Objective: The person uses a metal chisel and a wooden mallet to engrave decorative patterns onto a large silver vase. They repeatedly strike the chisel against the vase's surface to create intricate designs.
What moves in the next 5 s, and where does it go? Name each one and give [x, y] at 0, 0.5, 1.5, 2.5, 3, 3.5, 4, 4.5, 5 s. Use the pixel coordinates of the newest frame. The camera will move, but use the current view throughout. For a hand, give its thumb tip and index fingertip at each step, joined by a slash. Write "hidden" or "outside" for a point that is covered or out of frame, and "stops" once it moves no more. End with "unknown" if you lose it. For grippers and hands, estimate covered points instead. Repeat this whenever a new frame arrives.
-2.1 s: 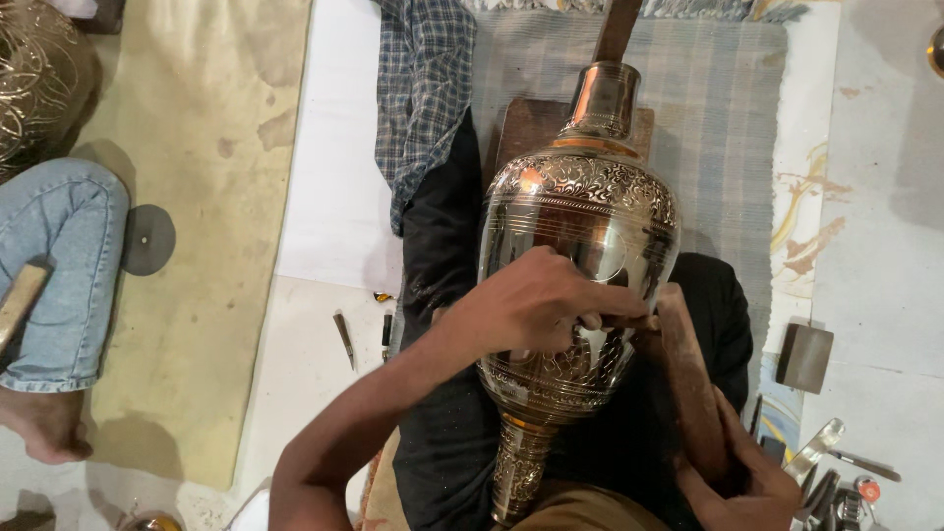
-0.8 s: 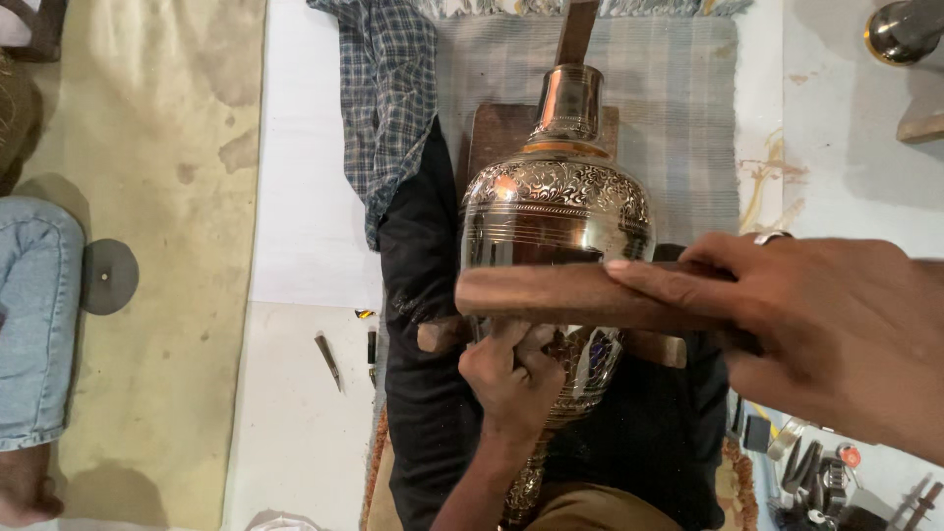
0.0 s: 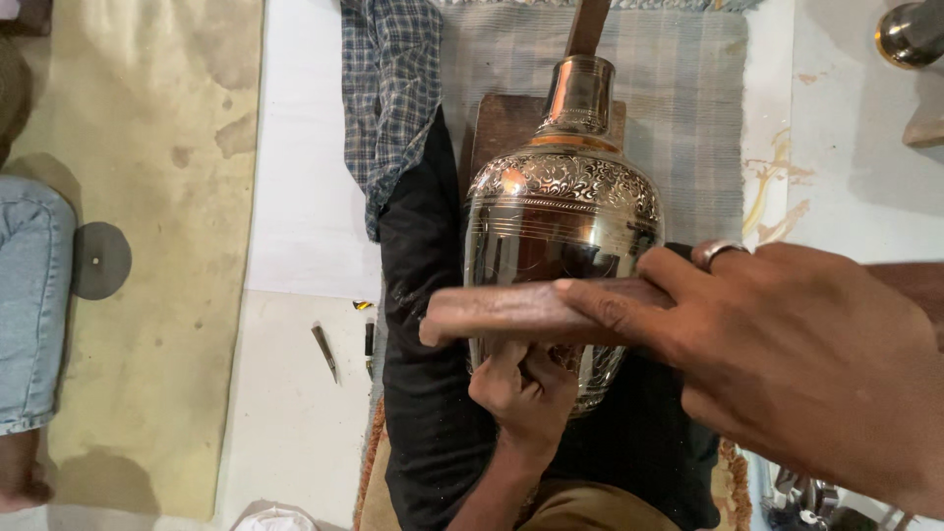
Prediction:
wooden mallet stick: [664, 310] [646, 300] [694, 379] [618, 279] [716, 281] [738, 385] [705, 397] [692, 454] [720, 505]
small metal chisel: hidden hidden [600, 318] hidden hidden [622, 332] [627, 353] [617, 395] [615, 404]
left hand: [533, 344]/[533, 320] [519, 328]/[513, 310] [544, 326]/[608, 311] [522, 326]/[532, 285] [558, 318]/[571, 309] [566, 327]/[640, 316] [584, 340]/[652, 352] [587, 365]/[625, 393] [574, 363]/[604, 384]
right hand: [683, 353]/[579, 283] [658, 344]/[546, 276] [688, 443]/[722, 380] [722, 323]/[630, 250] [671, 377]/[703, 298] [674, 438]/[697, 418] [683, 433]/[713, 421] [655, 447]/[682, 441] [661, 446]/[678, 447]

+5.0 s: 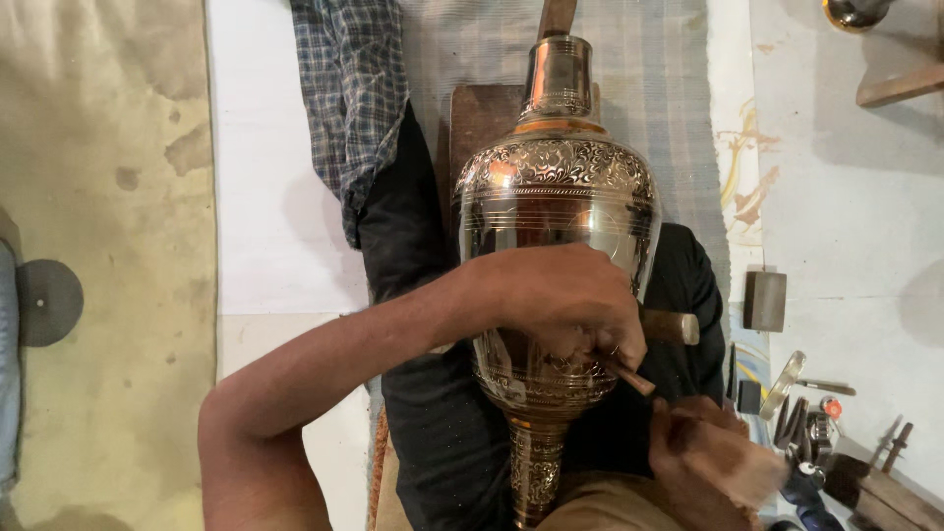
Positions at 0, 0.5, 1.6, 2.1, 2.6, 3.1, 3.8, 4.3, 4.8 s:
wooden mallet stick: [720, 454] [681, 368] [638, 266] [644, 265] [715, 284] [783, 375] [711, 294] [620, 274] [603, 300]
small metal chisel: [625, 375] [615, 341] hidden [592, 293] [628, 304] [641, 340] [598, 307] [601, 312] [604, 318]
left hand: [580, 339]/[612, 357] [552, 323]/[619, 333] [513, 312]/[522, 277] [548, 309]/[588, 271] [563, 312]/[636, 291] [594, 325]/[663, 324] [550, 316]/[595, 289] [514, 313]/[527, 294] [536, 322]/[567, 308]
right hand: [659, 408]/[675, 406] [666, 394]/[686, 390] [694, 307]/[692, 273] [632, 356]/[642, 322] [703, 347]/[716, 316] [685, 384]/[710, 372] [715, 375]/[705, 333] [707, 315]/[679, 272] [682, 338]/[675, 294]

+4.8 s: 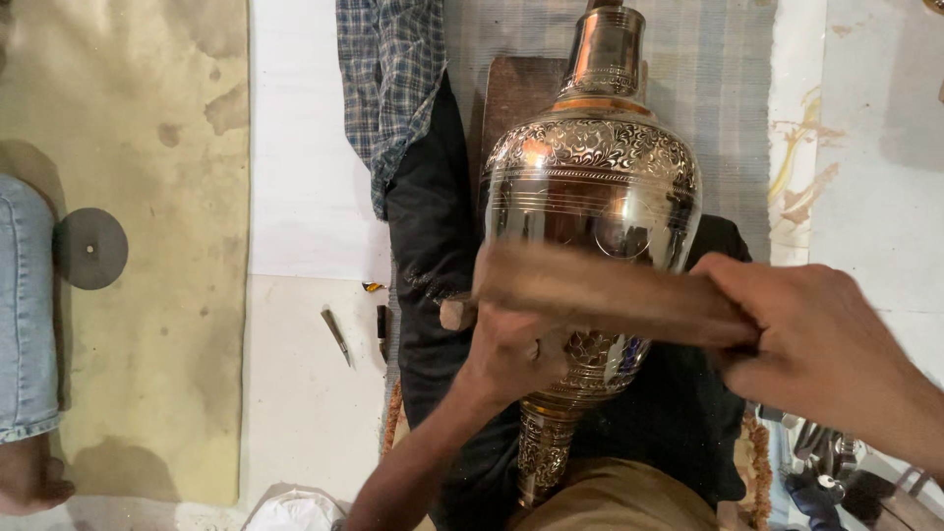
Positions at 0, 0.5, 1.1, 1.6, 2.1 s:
wooden mallet stick: [627, 299] [711, 327] [688, 340] [591, 288] [658, 298]
left hand: [554, 315]/[588, 304] [567, 328]/[630, 308] [569, 329]/[605, 319] [538, 328]/[564, 323] [532, 329]/[546, 309]
right hand: [707, 348]/[705, 301] [716, 395]/[724, 350] [732, 400]/[737, 357] [719, 351]/[703, 314] [727, 334]/[717, 303]

